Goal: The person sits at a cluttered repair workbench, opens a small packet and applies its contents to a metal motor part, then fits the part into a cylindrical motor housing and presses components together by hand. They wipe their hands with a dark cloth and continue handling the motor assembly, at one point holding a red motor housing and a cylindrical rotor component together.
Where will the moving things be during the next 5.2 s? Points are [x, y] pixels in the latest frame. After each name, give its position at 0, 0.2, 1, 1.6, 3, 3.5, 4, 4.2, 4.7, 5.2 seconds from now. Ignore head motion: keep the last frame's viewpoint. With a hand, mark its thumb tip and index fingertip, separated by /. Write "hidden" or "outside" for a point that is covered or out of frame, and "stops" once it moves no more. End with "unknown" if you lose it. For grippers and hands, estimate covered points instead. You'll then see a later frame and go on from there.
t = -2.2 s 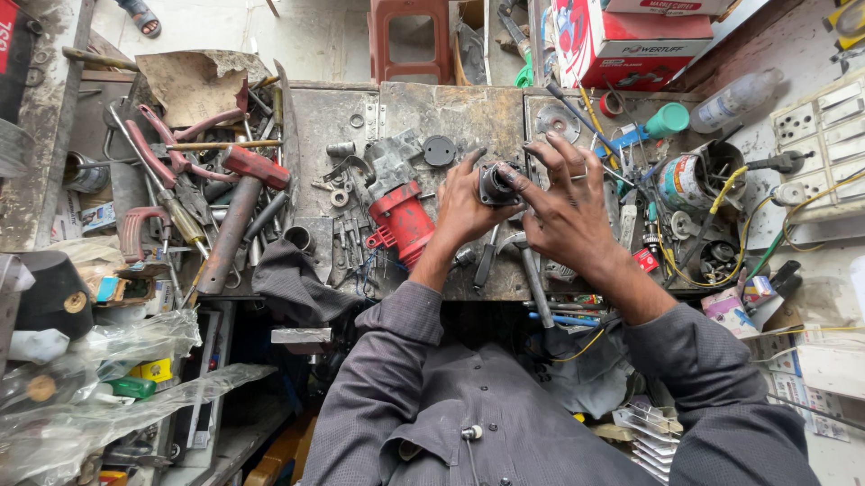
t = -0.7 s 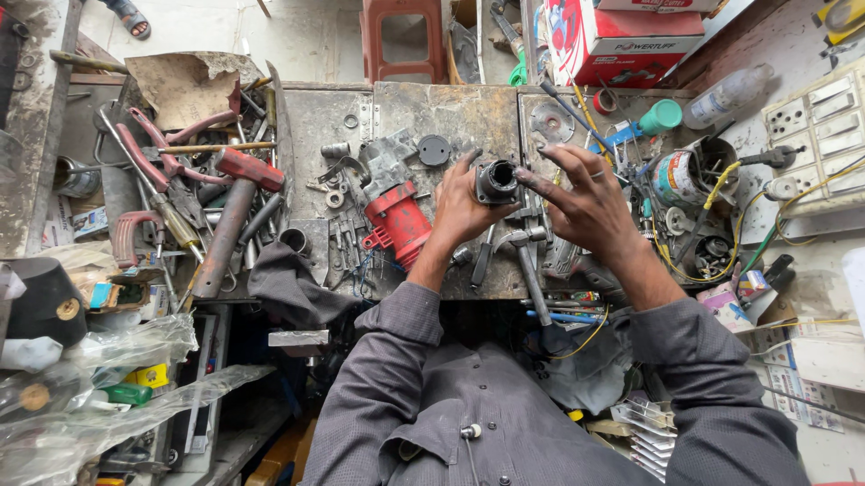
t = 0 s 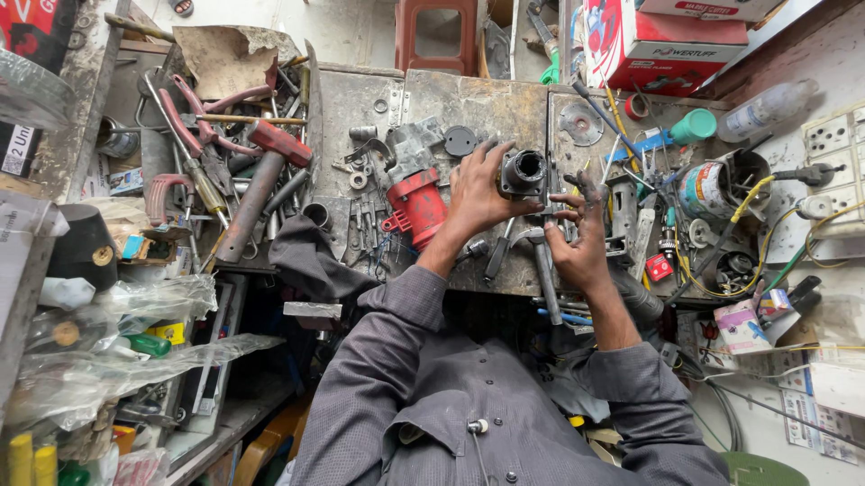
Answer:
dark grey cloth: [311, 262] [311, 262] [308, 278] [438, 294] [480, 303] [470, 309] [444, 268] [479, 263] [450, 281] [474, 273]
left hand: [539, 209]/[510, 139] [522, 209]/[481, 140] [272, 280]/[268, 271] [439, 291]/[436, 267] [433, 292]/[438, 267] [477, 304]/[499, 301] [446, 274]/[467, 266] [472, 265]/[490, 254] [468, 271]/[489, 262] [536, 317]/[524, 286]
right hand: [550, 225]/[584, 173] [541, 228]/[575, 174] [520, 273]/[545, 226] [493, 266]/[511, 229] [519, 299]/[558, 246] [507, 312]/[552, 239] [525, 294]/[565, 248] [487, 298]/[485, 268] [465, 340]/[449, 296] [515, 279]/[494, 269]

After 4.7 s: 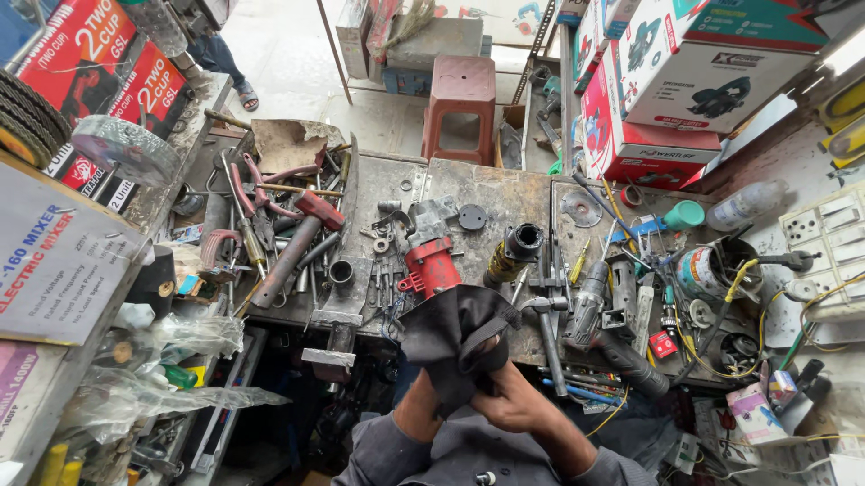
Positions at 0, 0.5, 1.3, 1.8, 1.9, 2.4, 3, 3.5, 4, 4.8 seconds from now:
dark grey cloth: [457, 337] [480, 329] [453, 309] [454, 328] [446, 328] [495, 319] [463, 321] [443, 338] [453, 359] [301, 252]
left hand: [473, 327]/[493, 320] [534, 370]/[523, 340] [431, 301]/[450, 288] [431, 306]/[462, 305] [412, 307]/[452, 306] [473, 308]/[477, 313] [459, 316]/[478, 309] [421, 297]/[447, 301] [464, 349]/[458, 335] [289, 239]/[285, 230]
right hand: [468, 395]/[455, 351] [518, 339]/[498, 328] [488, 349]/[504, 309] [464, 390]/[453, 347] [466, 391]/[449, 348] [518, 353]/[464, 329] [473, 376]/[475, 328] [453, 396]/[443, 362] [449, 373]/[439, 375] [486, 325]/[477, 302]

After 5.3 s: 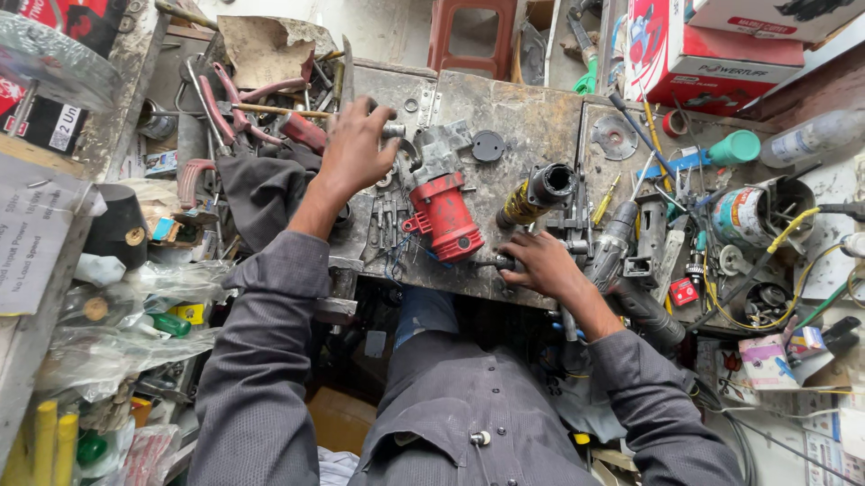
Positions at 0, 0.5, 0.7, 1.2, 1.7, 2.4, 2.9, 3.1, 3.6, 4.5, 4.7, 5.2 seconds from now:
red motor housing with grey metal gearcase: [442, 200] [451, 194] [454, 190] [457, 199] [490, 212] [499, 227] [499, 234] [495, 232] stops
metal piston with connecting rod: [501, 263] [554, 296] [565, 307] [562, 304] [565, 303] [540, 273] [528, 253] [527, 254] [523, 261] [530, 262] stops
left hand: [398, 142]/[391, 116] [478, 147]/[433, 124] [481, 153]/[441, 152] [468, 171]/[439, 136] [473, 258]/[467, 185] [465, 267]/[472, 188] [486, 272]/[483, 203] [486, 271]/[481, 206] [478, 274]/[471, 185] [465, 207]/[445, 193] stops
right hand: [501, 276]/[500, 247] [552, 312]/[563, 292] [561, 322]/[575, 304] [559, 320]/[570, 302] [565, 325]/[572, 307] [546, 297]/[542, 280] [523, 264]/[511, 251] [527, 257]/[514, 253] [529, 254]/[517, 261] [535, 254]/[525, 258] stops

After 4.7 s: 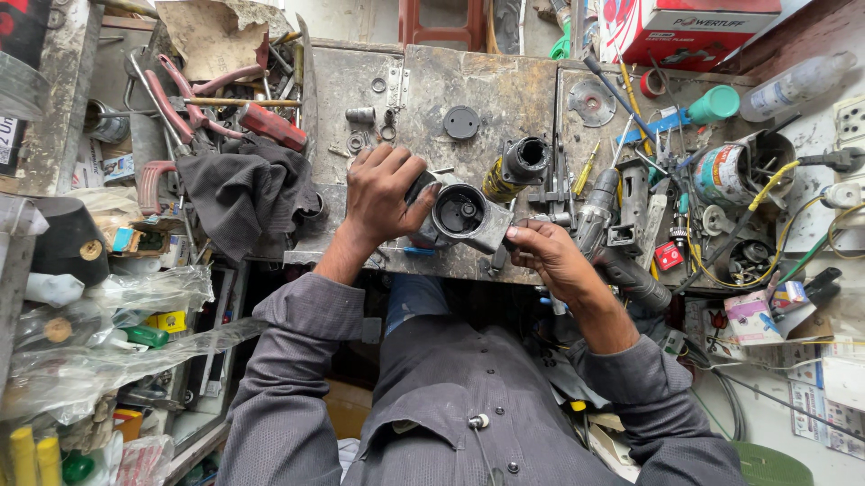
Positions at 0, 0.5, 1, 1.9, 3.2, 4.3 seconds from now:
right hand: [515, 231]/[509, 237] [515, 228]/[506, 234] [515, 230]/[503, 235] [532, 221]/[512, 232] [521, 224]/[522, 205] [522, 237]/[534, 205]

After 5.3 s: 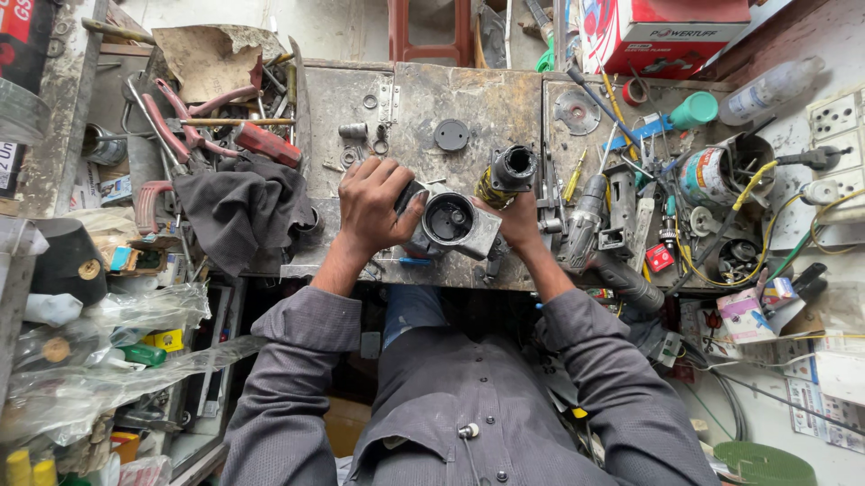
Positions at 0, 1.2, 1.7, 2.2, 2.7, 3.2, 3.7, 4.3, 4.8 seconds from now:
yellow and black metal cylinder barrel: [506, 177] [532, 298] [525, 293] [528, 294] [537, 290] [546, 290] [552, 290] [550, 299] [534, 299]
red motor housing with grey metal gearcase: [450, 221] [453, 221] [455, 222] [456, 223] [459, 223] [469, 226] [474, 228] [489, 241] [460, 245]
left hand: [423, 195]/[406, 184] [426, 193]/[410, 185] [430, 195]/[411, 186] [431, 196]/[413, 189] [428, 200]/[412, 197] [436, 203]/[420, 200] [445, 206]/[428, 203] [461, 214]/[448, 207] [434, 214]/[421, 207]
right hand: [462, 193]/[482, 167] [522, 332]/[541, 295] [516, 330]/[538, 285] [517, 330]/[543, 290] [529, 328]/[550, 282] [537, 326]/[556, 284] [546, 322]/[562, 278] [544, 329]/[557, 279] [536, 330]/[535, 279]

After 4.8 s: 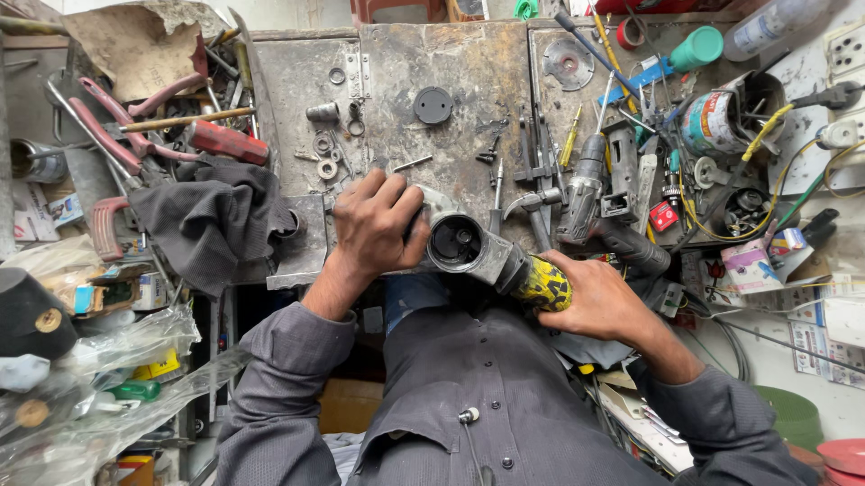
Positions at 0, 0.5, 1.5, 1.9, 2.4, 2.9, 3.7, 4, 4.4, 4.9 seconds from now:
yellow and black metal cylinder barrel: [539, 282] [532, 283] [534, 275] [530, 261] [532, 261] [563, 196] [514, 111] [469, 95] [459, 122] [450, 132]
red motor housing with grey metal gearcase: [458, 243] [454, 248] [451, 242] [460, 234] [432, 224] [388, 192] [349, 211] [384, 243] [408, 257] hidden
left hand: [425, 212]/[410, 206] [427, 222]/[411, 212] [435, 230]/[411, 201] [478, 284]/[462, 196] [504, 244]/[501, 232] [469, 191]/[470, 181] [440, 183]/[421, 149] [423, 185]/[397, 150] [438, 209]/[407, 174] [463, 211]/[433, 185]
right hand: [544, 316]/[539, 261] [536, 320]/[527, 261] [531, 311]/[532, 255] [532, 301]/[531, 238] [523, 299]/[529, 227] unknown

